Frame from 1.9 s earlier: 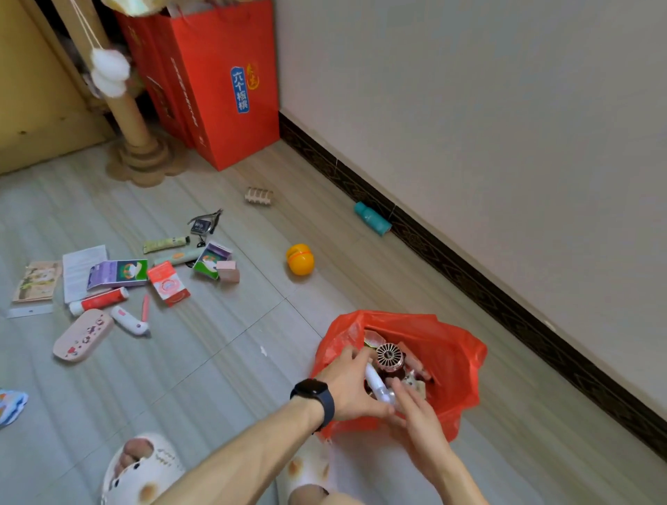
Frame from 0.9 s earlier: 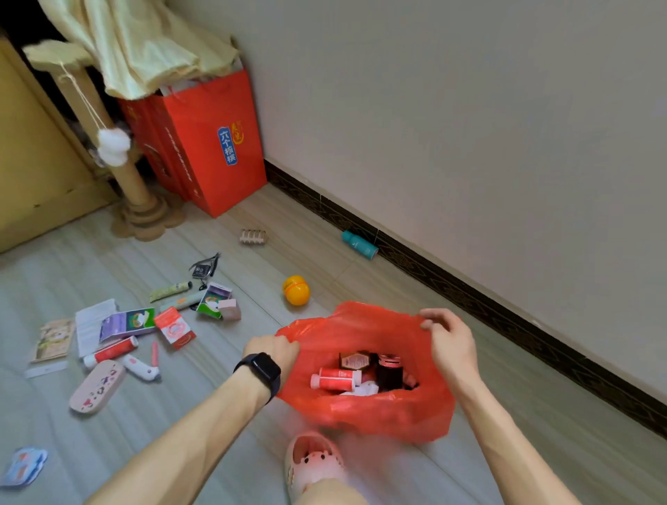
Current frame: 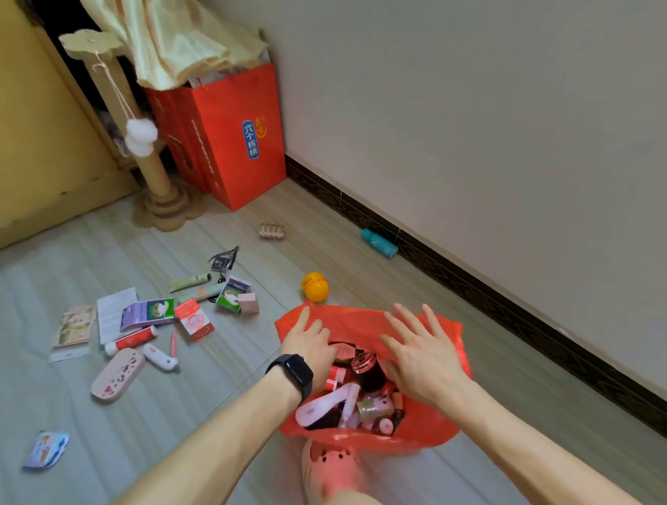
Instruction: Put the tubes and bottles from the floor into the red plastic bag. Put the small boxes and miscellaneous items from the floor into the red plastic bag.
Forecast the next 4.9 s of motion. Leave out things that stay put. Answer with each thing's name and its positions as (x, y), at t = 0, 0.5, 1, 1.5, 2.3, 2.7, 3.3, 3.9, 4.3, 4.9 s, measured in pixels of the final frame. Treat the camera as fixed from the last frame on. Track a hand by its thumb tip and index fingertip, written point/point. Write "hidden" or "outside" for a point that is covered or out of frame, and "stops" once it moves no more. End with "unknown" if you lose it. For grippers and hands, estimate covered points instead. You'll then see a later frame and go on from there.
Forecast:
red plastic bag: (370, 380) (367, 392) (366, 403) (382, 384) stops
white tube and thin pink stick: (159, 357) (159, 357) (159, 357) (159, 357) (154, 353) (186, 413) (338, 340) (325, 373) (319, 388) (319, 388)
small blue patterned pouch: (46, 450) (46, 450) (46, 450) (46, 450) (46, 450) (69, 454) (216, 338) (357, 390) (350, 378) (350, 378)
left hand: (328, 362)/(330, 344) (301, 389)/(315, 349) (268, 349)/(280, 335) (17, 427)/(22, 378) (130, 467)/(118, 431) (75, 454)/(61, 447) (215, 349)/(210, 321) (355, 405)/(353, 349) (288, 395)/(304, 350) (214, 325)/(213, 302)
right hand: (378, 359)/(379, 331) (415, 430)/(432, 366) (336, 370)/(321, 340) (143, 350)/(114, 318) (157, 366)/(166, 344) (187, 420)/(200, 406) (324, 352)/(330, 360) (348, 393)/(345, 400) (354, 409)/(353, 374) (264, 333)/(255, 312)

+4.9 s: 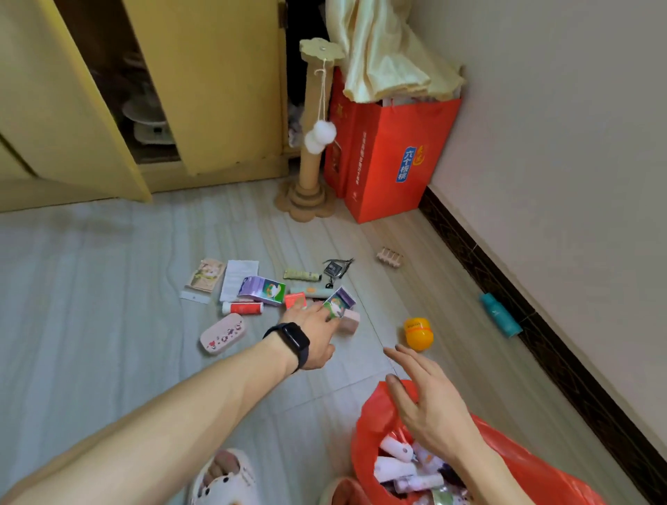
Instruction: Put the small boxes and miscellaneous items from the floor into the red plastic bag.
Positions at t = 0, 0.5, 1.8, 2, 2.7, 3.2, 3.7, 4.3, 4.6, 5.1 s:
pink oval patterned case: (222, 333) (229, 327) (468, 420) (467, 474) (401, 453) stops
red and white small box: (295, 301) (295, 308) outside outside outside outside hidden hidden hidden (454, 490)
orange egg-shaped container: (418, 333) (418, 333) (418, 333) (418, 333) (418, 333) (418, 333) (418, 333) (419, 320) (413, 316) (430, 298)
teal bottle: (500, 314) (500, 314) (500, 314) (500, 314) (500, 314) (500, 314) (500, 314) (490, 310) (447, 327) (533, 374)
left hand: (334, 339)/(337, 314) (228, 349)/(231, 312) (465, 445)/(471, 401) (464, 498)/(469, 450) (384, 436)/(412, 414) (431, 420)/(445, 387) (404, 344)/(415, 315) (411, 355)/(434, 335) (403, 334)/(417, 335) (430, 329)/(424, 308)
right hand: (388, 377)/(383, 348) (284, 321)/(292, 297) outside outside outside/(463, 490) (480, 496)/(472, 458) (456, 353)/(457, 335) (478, 320)/(507, 314) (447, 338)/(460, 331) (493, 371)/(504, 373)

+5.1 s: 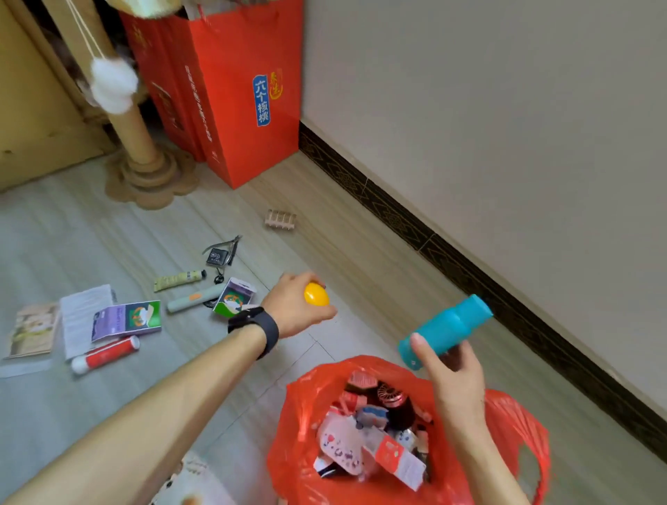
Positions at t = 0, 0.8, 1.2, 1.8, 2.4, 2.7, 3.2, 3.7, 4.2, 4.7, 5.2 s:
orange egg-shaped container: (316, 296) outside stops
teal bottle: (446, 331) (432, 438) (372, 394) hidden hidden hidden hidden (399, 439) stops
green and purple small box: (233, 298) (233, 298) (233, 298) (233, 298) (233, 298) (225, 310) (207, 334) (334, 359) (395, 434) (385, 475) (351, 439)
small pale pink box: (253, 315) (253, 315) (253, 315) (253, 315) (253, 315) (253, 314) (263, 330) (395, 456) (366, 428) (340, 402) (340, 402)
left hand: (335, 311)/(324, 286) (352, 442)/(371, 401) (301, 409)/(326, 359) (199, 304)/(216, 258) (204, 344)/(215, 287) (232, 308)/(248, 279) (212, 353)/(207, 310) (352, 408)/(350, 331) (417, 496)/(427, 407) (330, 437)/(339, 407) (291, 353)/(289, 323)
right hand: (407, 345)/(419, 336) (434, 482)/(447, 453) (403, 435)/(391, 392) (330, 341)/(317, 291) (259, 328)/(243, 295) (251, 318)/(250, 292) (261, 326)/(266, 307) (412, 473)/(416, 469) (416, 460)/(393, 450) (410, 492)/(398, 502) (354, 409)/(340, 394)

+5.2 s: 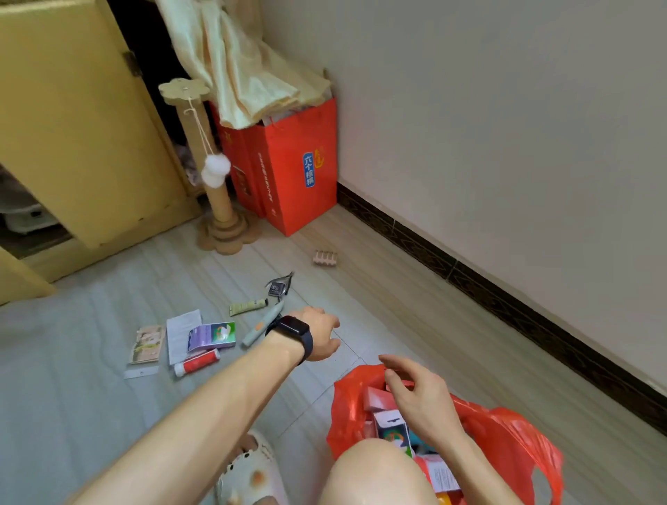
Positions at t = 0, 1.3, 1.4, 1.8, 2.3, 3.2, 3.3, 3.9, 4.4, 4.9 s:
metal cuticle nippers: (285, 279) (282, 281) (284, 284) (274, 281) (368, 293) hidden hidden hidden hidden hidden
beige hair claw clip: (325, 258) (315, 271) (316, 279) (323, 299) (442, 395) (425, 417) stops
pale mint pen-shaped device: (263, 324) (263, 324) (263, 324) (263, 324) (263, 324) (263, 324) (263, 324) (263, 324) (259, 326) (259, 372)
small black packet with ring: (276, 289) (279, 293) (281, 297) hidden hidden (280, 312) (280, 312) (280, 312) (279, 309) (301, 327)
left hand: (338, 337)/(336, 319) (284, 300)/(276, 289) (286, 305)/(279, 294) (277, 299)/(271, 291) (354, 310)/(356, 287) (387, 427)/(395, 369) (385, 401)/(393, 351) (234, 354)/(229, 316) (263, 358)/(264, 325) (234, 398)/(253, 388)
right hand: (387, 373)/(375, 361) (310, 279)/(313, 262) (312, 285)/(314, 269) (314, 298)/(312, 290) (442, 392)/(432, 389) (445, 460)/(438, 421) (437, 439)/(427, 404) (303, 310)/(296, 282) (276, 314)/(273, 293) (298, 333)/(297, 327)

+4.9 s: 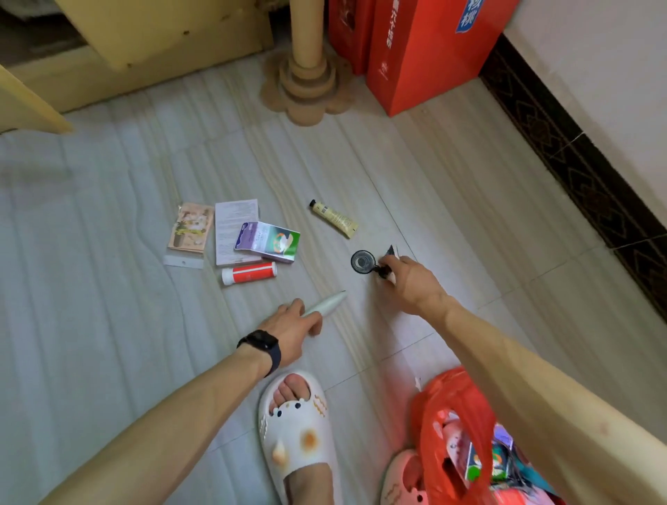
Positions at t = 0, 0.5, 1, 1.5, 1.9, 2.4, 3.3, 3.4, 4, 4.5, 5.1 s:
pale mint pen-shaped device: (323, 306) (388, 264) (622, 425) (507, 466) stops
small black packet with ring: (386, 263) (618, 406) outside outside outside hidden hidden hidden hidden hidden hidden
red tube with white cap: (249, 273) (249, 273) (249, 273) (249, 273) (249, 273) (253, 270) (259, 266) (261, 252) (307, 282) (522, 419) outside
light green cream tube: (333, 218) (333, 218) (333, 218) (333, 218) (333, 218) (333, 218) (309, 212) (301, 218) (386, 258) (635, 371) outside
purple and green box with open flap: (268, 241) (268, 241) (268, 241) (268, 241) (268, 241) (271, 233) (276, 222) (275, 220) (319, 257) (332, 259) (332, 259)
left hand: (290, 333)/(314, 327) (354, 295)/(399, 271) outside (516, 480)/(553, 441) (497, 464)/(554, 417) (358, 383)/(363, 330) (270, 270)/(263, 234) (265, 261)/(264, 240) (228, 272)/(237, 273) (527, 368)/(501, 333) outside
right hand: (385, 276)/(384, 264) (602, 452)/(615, 451) outside outside outside (580, 504)/(556, 469) (271, 251)/(290, 217) (270, 246)/(288, 222) (326, 253)/(339, 254) outside outside

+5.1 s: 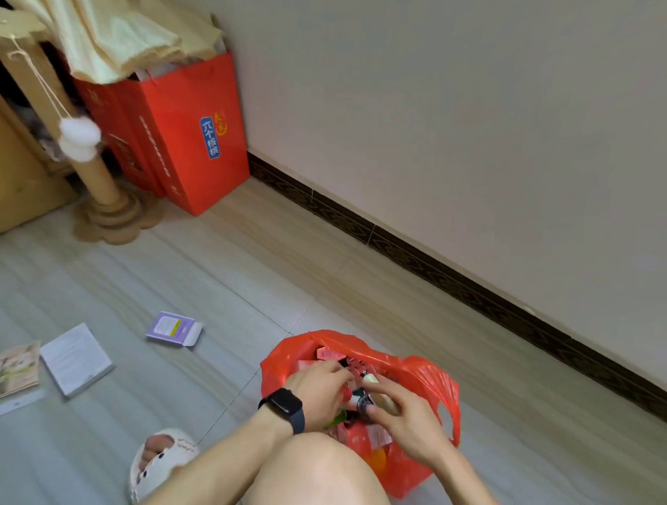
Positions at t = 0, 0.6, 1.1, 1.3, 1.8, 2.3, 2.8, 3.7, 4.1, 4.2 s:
red tube with white cap: (345, 392) (328, 356) stops
purple and green box with open flap: (174, 329) (174, 329) (174, 329) (174, 329) (165, 330) (155, 344) (311, 325) (329, 362) stops
flat white box with printed text: (76, 359) (76, 359) (76, 359) (76, 359) (75, 358) (63, 358) (197, 253) (352, 361) (379, 397) (378, 392)
left hand: (346, 393)/(353, 376) (211, 313)/(219, 289) (89, 414)/(84, 388) (105, 405)/(84, 373) (96, 373)/(72, 341) (75, 385)/(65, 341) (185, 304)/(209, 236) (326, 386)/(361, 334) (311, 413)/(331, 349) (302, 396)/(315, 351)
right hand: (367, 410)/(359, 385) (319, 343)/(310, 332) (178, 372)/(171, 358) (187, 383)/(180, 358) (166, 344)/(160, 324) (150, 362)/(151, 327) (305, 338)/(314, 305) (377, 334)/(367, 338) (394, 377)/(399, 374) (393, 371)/(401, 365)

